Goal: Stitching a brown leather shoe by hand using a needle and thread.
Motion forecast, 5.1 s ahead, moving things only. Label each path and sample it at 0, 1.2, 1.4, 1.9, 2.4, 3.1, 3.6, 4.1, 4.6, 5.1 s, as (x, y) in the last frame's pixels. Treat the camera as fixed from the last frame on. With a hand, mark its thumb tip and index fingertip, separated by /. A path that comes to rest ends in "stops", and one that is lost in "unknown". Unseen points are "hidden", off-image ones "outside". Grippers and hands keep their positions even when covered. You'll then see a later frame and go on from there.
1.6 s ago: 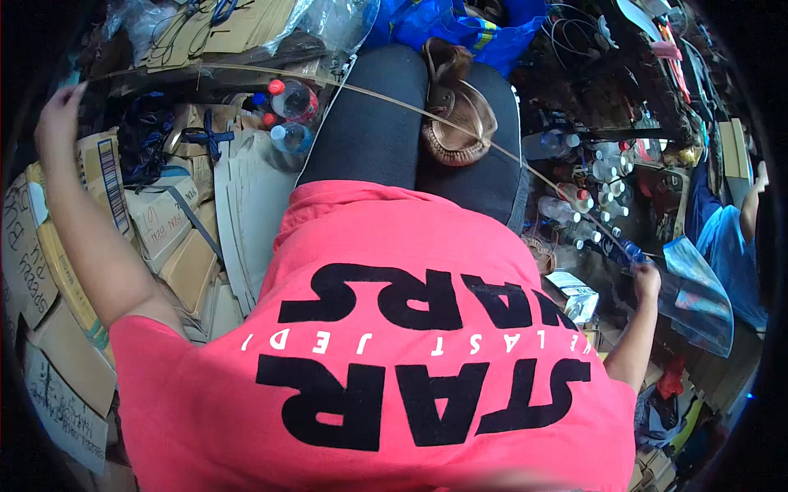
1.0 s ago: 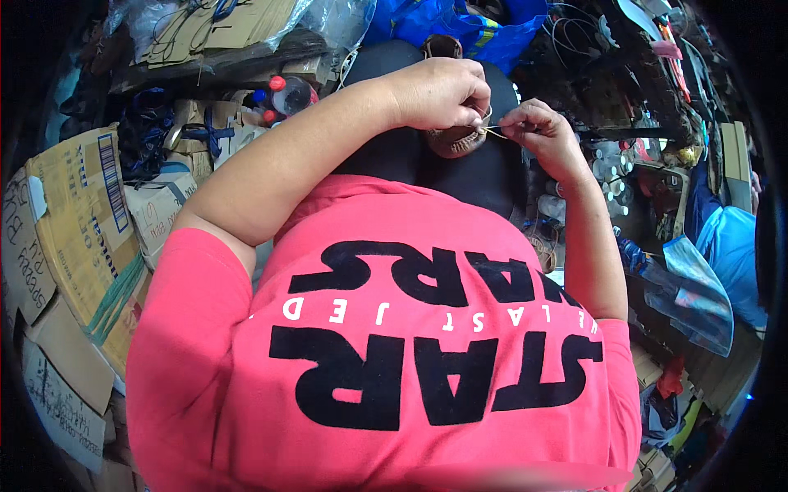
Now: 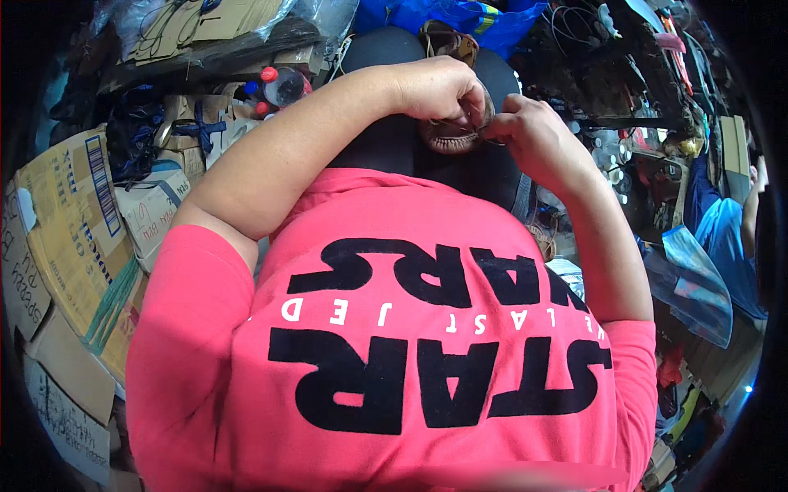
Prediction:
brown leather shoe: (453, 98) (455, 91) (455, 91) (457, 91) (447, 90) (459, 70) (452, 76) (453, 72) (460, 66) (453, 90)
tan thread: (468, 133) (440, 102) (444, 81) (427, 93) (427, 93) (427, 93) (427, 93) (361, 89) (488, 127) (465, 109)
stitching awl needle: hidden hidden hidden hidden hidden hidden hidden hidden (542, 127) (501, 127)
left hand: (460, 127)/(478, 124) outside/(339, 32) outside/(345, 26) (445, 36)/(419, 24) (433, 33)/(410, 25) (432, 13)/outside outside (469, 153)/(464, 130) (467, 132)/(467, 118) (464, 108)/(478, 102)
right hand: (509, 135)/(492, 130) (568, 192)/(578, 203) (577, 191)/(571, 197) (489, 107)/(491, 91) (474, 127)/(481, 109) (483, 118)/(489, 130) (477, 108)/(487, 117) (502, 137)/(502, 127) (559, 155)/(553, 141) (525, 139)/(514, 127)

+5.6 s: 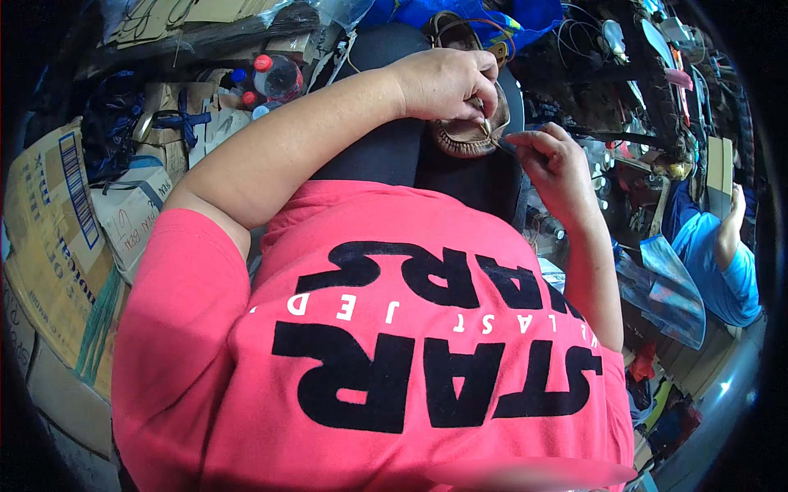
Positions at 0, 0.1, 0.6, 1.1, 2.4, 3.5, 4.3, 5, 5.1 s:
tan thread: (488, 133) (487, 133) (498, 136) (497, 136) (458, 113) (493, 140) stops
left hand: (475, 120)/(485, 113) (475, 121)/(485, 115) (483, 126)/(493, 118) (482, 124)/(491, 116) (380, 84)/(387, 72) (450, 120)/(463, 120) (452, 122)/(462, 122) (451, 121)/(463, 121) (456, 117)/(465, 118)
right hand: (522, 150)/(513, 138) (521, 148)/(510, 136) (529, 146)/(516, 138) (518, 150)/(505, 138) (505, 163)/(495, 142) (516, 150)/(497, 134) (510, 152)/(493, 133) stops

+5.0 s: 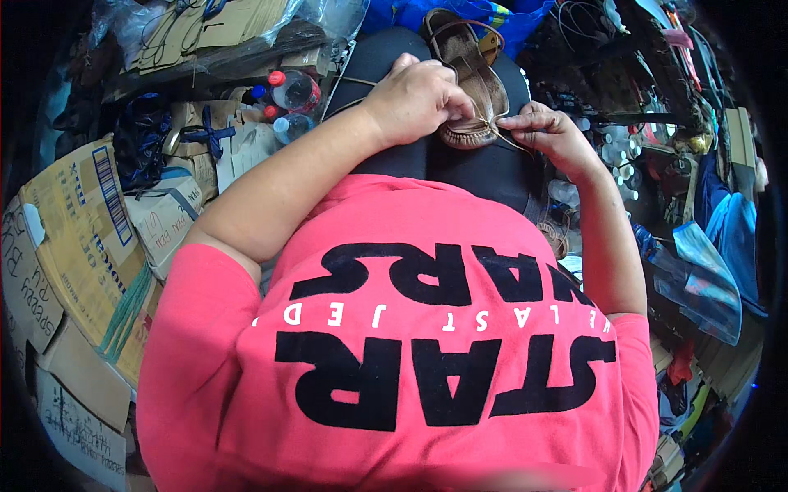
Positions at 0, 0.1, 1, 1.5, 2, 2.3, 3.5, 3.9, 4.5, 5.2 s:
brown leather shoe: (472, 81) (475, 81) (469, 76) (468, 75) (472, 78) (468, 75) (465, 75) (461, 74) (452, 73) (461, 79)
tan thread: (485, 122) (487, 123) (485, 118) (486, 118) (494, 126) (504, 134) (518, 126) (493, 125) (504, 93) (509, 111)
stitching awl needle: hidden hidden (496, 118) (497, 115) (511, 120) (519, 122) (565, 102) hidden hidden hidden
left hand: (454, 114)/(466, 113) (459, 109)/(468, 109) (464, 108)/(465, 101) (465, 118)/(463, 108) (464, 112)/(464, 109) (471, 117)/(470, 110) (469, 126)/(475, 122) (470, 121)/(471, 119) (419, 108)/(431, 106) (454, 120)/(462, 121)
right hand: (515, 140)/(499, 121) (514, 139)/(497, 120) (507, 134)/(498, 117) (501, 132)/(494, 114) (507, 126)/(513, 126) (526, 153)/(530, 148) (562, 103)/(566, 97) (510, 132)/(510, 126) (594, 134)/(594, 128) (539, 160)/(534, 148)

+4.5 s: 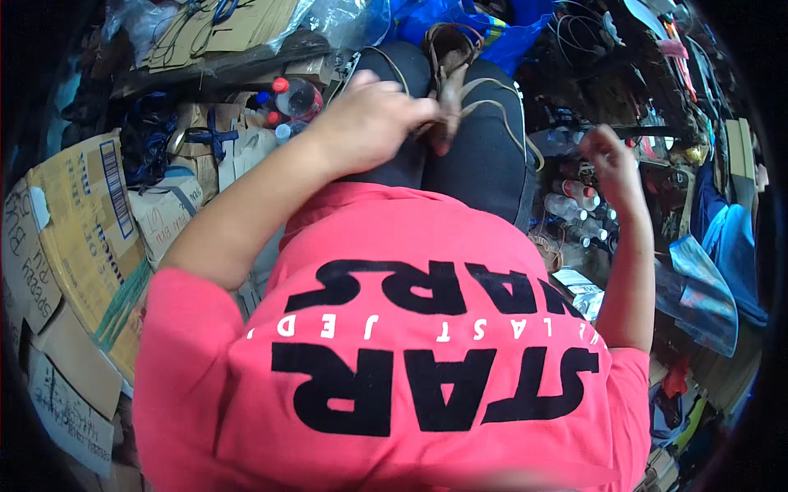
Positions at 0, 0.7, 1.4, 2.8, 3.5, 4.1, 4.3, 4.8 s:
brown leather shoe: (448, 86) (458, 92) (458, 88) (455, 92) (463, 106) (460, 103) stops
tan thread: (492, 103) (500, 123) (480, 131) (421, 98) (494, 123) (501, 145) stops
left hand: (410, 118)/(422, 117) (445, 130)/(453, 132) (448, 131)/(455, 127) (91, 97)/(87, 94) (471, 119)/(472, 112) (471, 135)/(473, 131) stops
right hand: (584, 143)/(584, 137) (530, 170)/(526, 158) (502, 132)/(503, 129) (633, 228)/(640, 221) (554, 142)/(550, 126) (603, 222)/(593, 200) (579, 212)/(582, 206) (605, 218)/(605, 212)

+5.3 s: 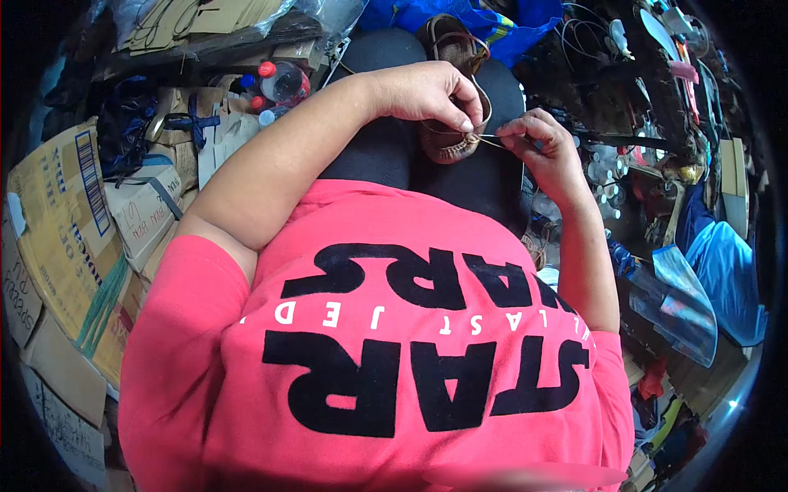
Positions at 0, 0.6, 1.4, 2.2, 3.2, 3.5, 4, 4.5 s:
brown leather shoe: (456, 96) (457, 97) (455, 100) (450, 93) (450, 93) (451, 91) (436, 78) (465, 85)
tan thread: (488, 141) (474, 136) (472, 139) (431, 106) (421, 99) stops
left hand: (468, 132)/(471, 128) (466, 131)/(475, 131) (453, 134)/(476, 131) (379, 51)/(386, 38) (268, 61)/(273, 35) (435, 37)/(411, 17) (395, 20)/(382, 12) (412, 20)/(412, 9)
right hand: (509, 142)/(502, 132) (499, 154)/(490, 140) (506, 146)/(481, 140) (505, 133)/(512, 131) (579, 166)/(582, 144) (488, 116)/(489, 89) (451, 139)/(469, 126) (481, 134)/(487, 143)

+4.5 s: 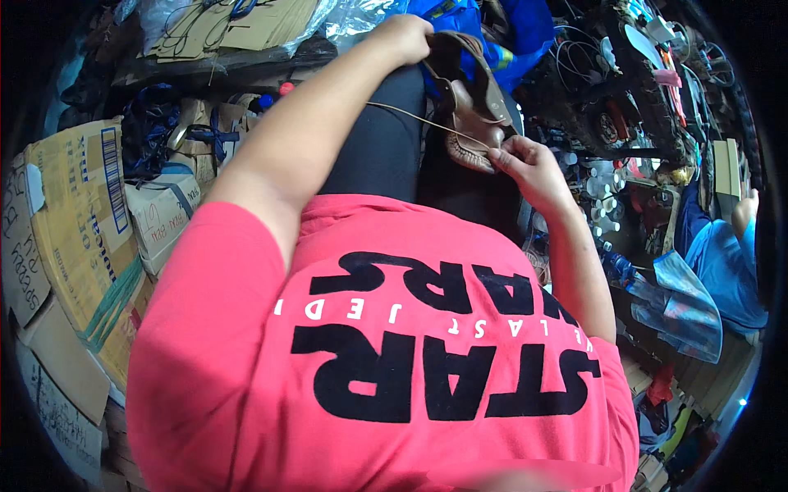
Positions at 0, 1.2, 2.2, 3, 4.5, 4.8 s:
tan thread: (425, 121) (419, 99) (491, 153) (479, 145) (494, 145) (489, 136)
stitching awl needle: hidden hidden (521, 156) (496, 152) (505, 150) hidden
left hand: (424, 49)/(423, 38) outside (484, 138)/(486, 137) (479, 136)/(489, 139) (486, 144)/(496, 143) (459, 102)/(489, 102)
right hand: (488, 152)/(493, 161) (476, 144)/(484, 147) (542, 181)/(537, 169) (515, 167)/(505, 156) stops

